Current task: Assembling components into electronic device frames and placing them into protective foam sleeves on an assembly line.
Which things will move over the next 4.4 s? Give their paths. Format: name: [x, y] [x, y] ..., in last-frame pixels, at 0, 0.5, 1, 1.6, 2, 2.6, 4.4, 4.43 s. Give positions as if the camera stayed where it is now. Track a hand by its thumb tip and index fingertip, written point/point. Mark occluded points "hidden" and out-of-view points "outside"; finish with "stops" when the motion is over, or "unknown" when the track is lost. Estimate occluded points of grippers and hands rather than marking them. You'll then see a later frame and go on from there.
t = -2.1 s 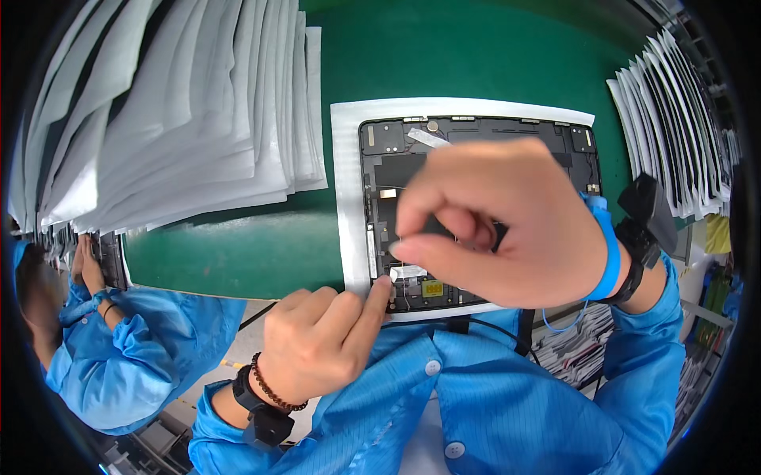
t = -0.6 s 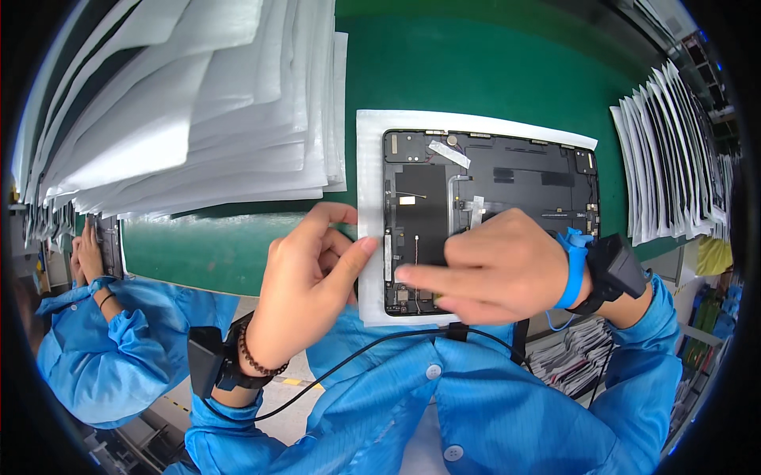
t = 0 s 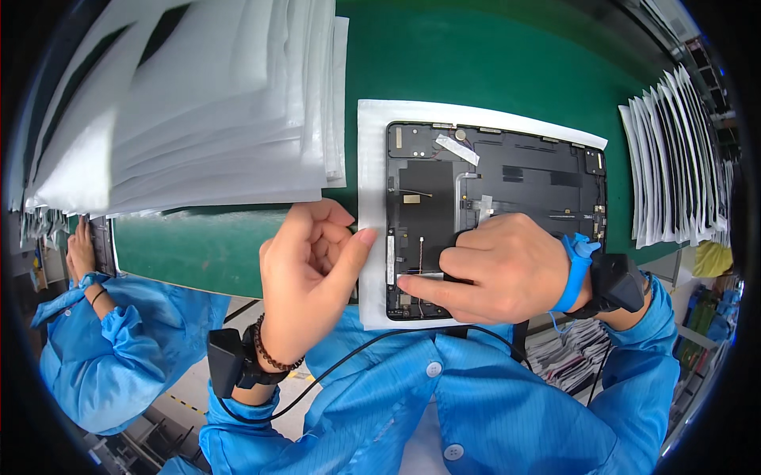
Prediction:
black device frame on white foam sheet: [495, 216] [495, 216] [495, 216] [504, 222] [505, 220] [506, 228] [505, 244] [504, 241]
left hand: [367, 231]/[349, 233] [414, 327]/[401, 310] [398, 324]/[390, 311] [379, 213]/[368, 220] [371, 205]/[364, 219] [412, 233]/[398, 174] [334, 244]/[370, 207] [331, 243]/[367, 207]
right hand: [459, 300]/[422, 278] [456, 302]/[421, 276] [456, 299]/[420, 276] [462, 271]/[437, 256] [467, 268]/[449, 259] [550, 246]/[548, 218] [622, 319]/[622, 227] [621, 325]/[620, 231]

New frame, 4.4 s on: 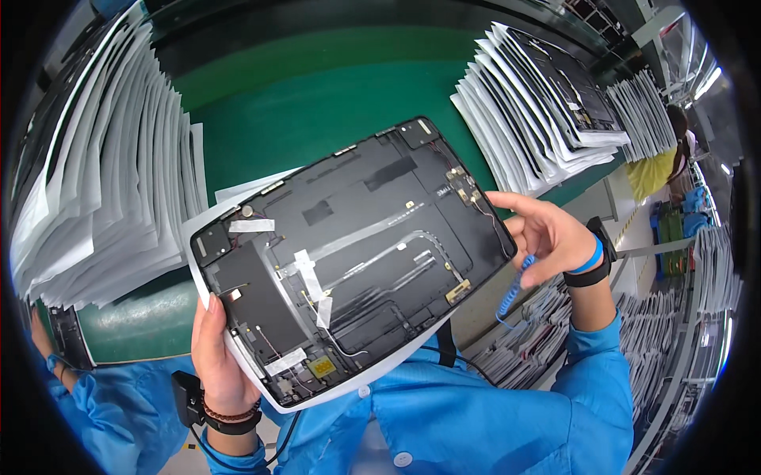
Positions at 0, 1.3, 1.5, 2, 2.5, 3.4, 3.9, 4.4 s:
black device frame on white foam sheet: [354, 259] [372, 257] [420, 238] [453, 234] [461, 242] hidden hidden [55, 130]
left hand: [212, 299]/[236, 267] [236, 292]/[252, 244] [235, 290]/[260, 234] [213, 295]/[265, 221] [151, 309]/[235, 234] unknown
right hand: [519, 284]/[478, 204] [525, 204]/[489, 218] [543, 193]/[513, 188] [552, 199]/[515, 195] [569, 199]/[529, 190] unknown

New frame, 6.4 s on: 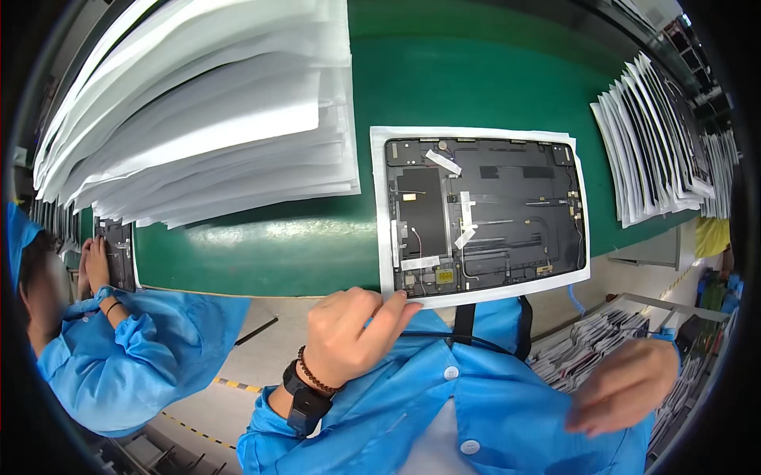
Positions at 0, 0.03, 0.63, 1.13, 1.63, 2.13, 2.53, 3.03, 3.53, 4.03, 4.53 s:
black device frame on white foam sheet: [487, 217] [488, 216] [487, 195] [487, 195] [487, 195] [487, 195] [487, 195] [487, 195] [509, 200] [489, 205] [487, 211]
left hand: [406, 307]/[400, 296] [407, 306]/[400, 296] [171, 288]/[103, 280] [131, 223]/[42, 237] [171, 185]/[68, 146] [191, 192]/[84, 152] [195, 181]/[81, 151] [344, 301]/[324, 257] [386, 274]/[363, 210] [402, 293]/[398, 279] [400, 298]/[385, 271]
right hand: [588, 427]/[574, 428] [575, 424]/[565, 415] [430, 96]/[414, 96] outside/[329, 10] outside/[320, 16] [386, 13]/[369, 49] [539, 148]/[480, 140] [596, 285]/[603, 244] [588, 278]/[588, 227] [494, 277]/[492, 260] [559, 114]/[524, 145]

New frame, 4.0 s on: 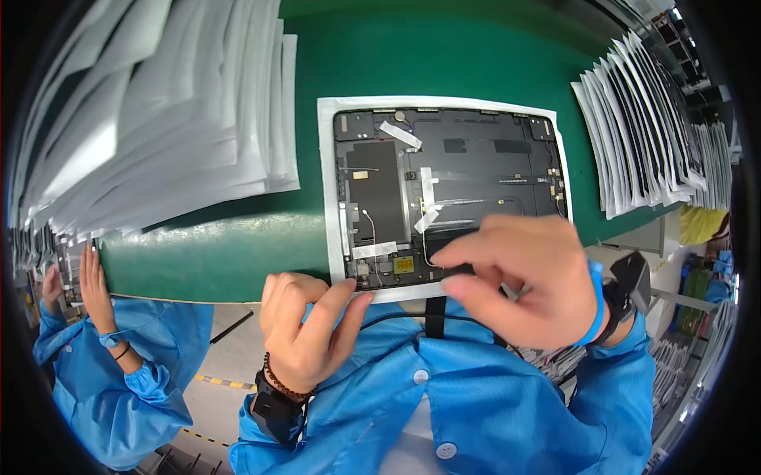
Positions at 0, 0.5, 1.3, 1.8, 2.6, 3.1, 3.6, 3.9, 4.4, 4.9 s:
left hand: [358, 295]/[349, 283] [358, 299]/[336, 272] [374, 299]/[356, 281] [373, 299]/[354, 287] [346, 270]/[346, 263] [345, 273]/[344, 263] [354, 268]/[351, 259] [367, 276]/[346, 254] [368, 299]/[337, 285] [365, 304]/[350, 292]
right hand: [453, 285]/[450, 266] [534, 86]/[488, 127] [369, 250]/[369, 239] [381, 259]/[379, 247] [384, 256]/[382, 244] [374, 250]/[376, 243] [371, 245]/[373, 237] [389, 251]/[374, 240] [407, 274]/[404, 261] [416, 275]/[383, 252]

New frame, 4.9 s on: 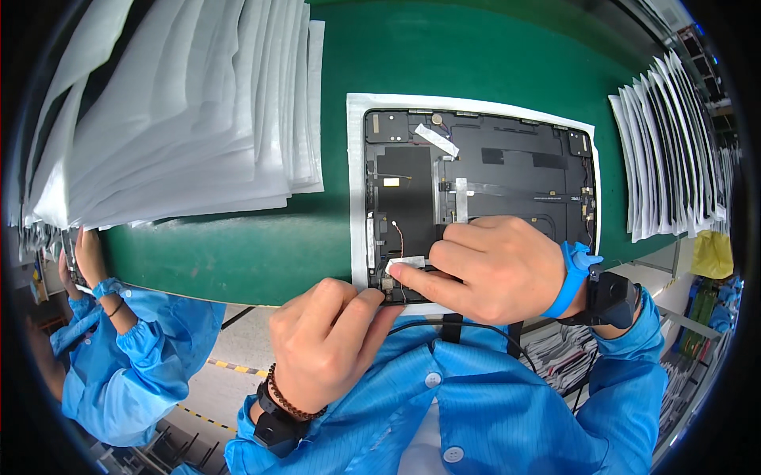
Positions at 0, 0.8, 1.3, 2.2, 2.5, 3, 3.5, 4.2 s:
left hand: [388, 311]/[375, 300] [386, 307]/[388, 278] [374, 320]/[389, 281] [385, 311]/[388, 280] [385, 307]/[388, 281] [379, 310]/[387, 276] [380, 309]/[386, 275] [370, 313]/[389, 277]
right hand: [445, 288]/[414, 262] [446, 287]/[425, 265] [402, 261]/[400, 248] [401, 255]/[405, 249] [401, 255]/[404, 251] [399, 255]/[404, 246] [392, 258]/[402, 252] [393, 268]/[402, 259]

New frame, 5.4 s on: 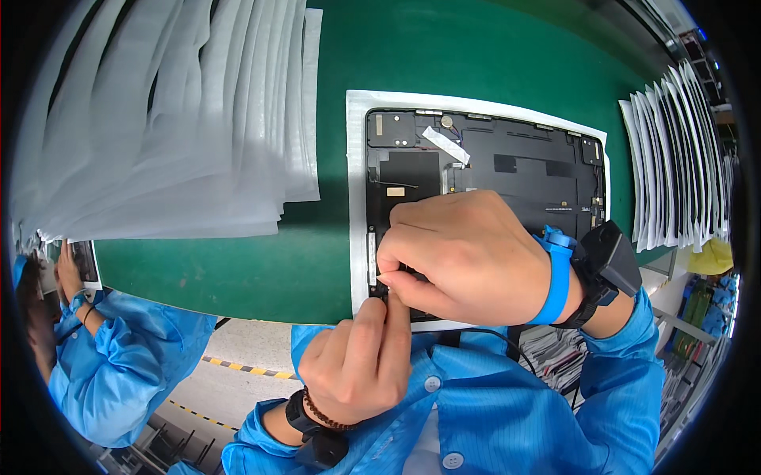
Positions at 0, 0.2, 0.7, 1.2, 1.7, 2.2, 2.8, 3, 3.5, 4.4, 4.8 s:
left hand: [377, 324]/[388, 291] [375, 325]/[389, 291] [376, 325]/[390, 291] [380, 325]/[383, 308] [378, 326]/[377, 310] [364, 327]/[366, 311] [339, 317]/[361, 303] [342, 314]/[361, 305] [354, 321]/[376, 287] [366, 322]/[378, 287] [368, 323]/[382, 282]

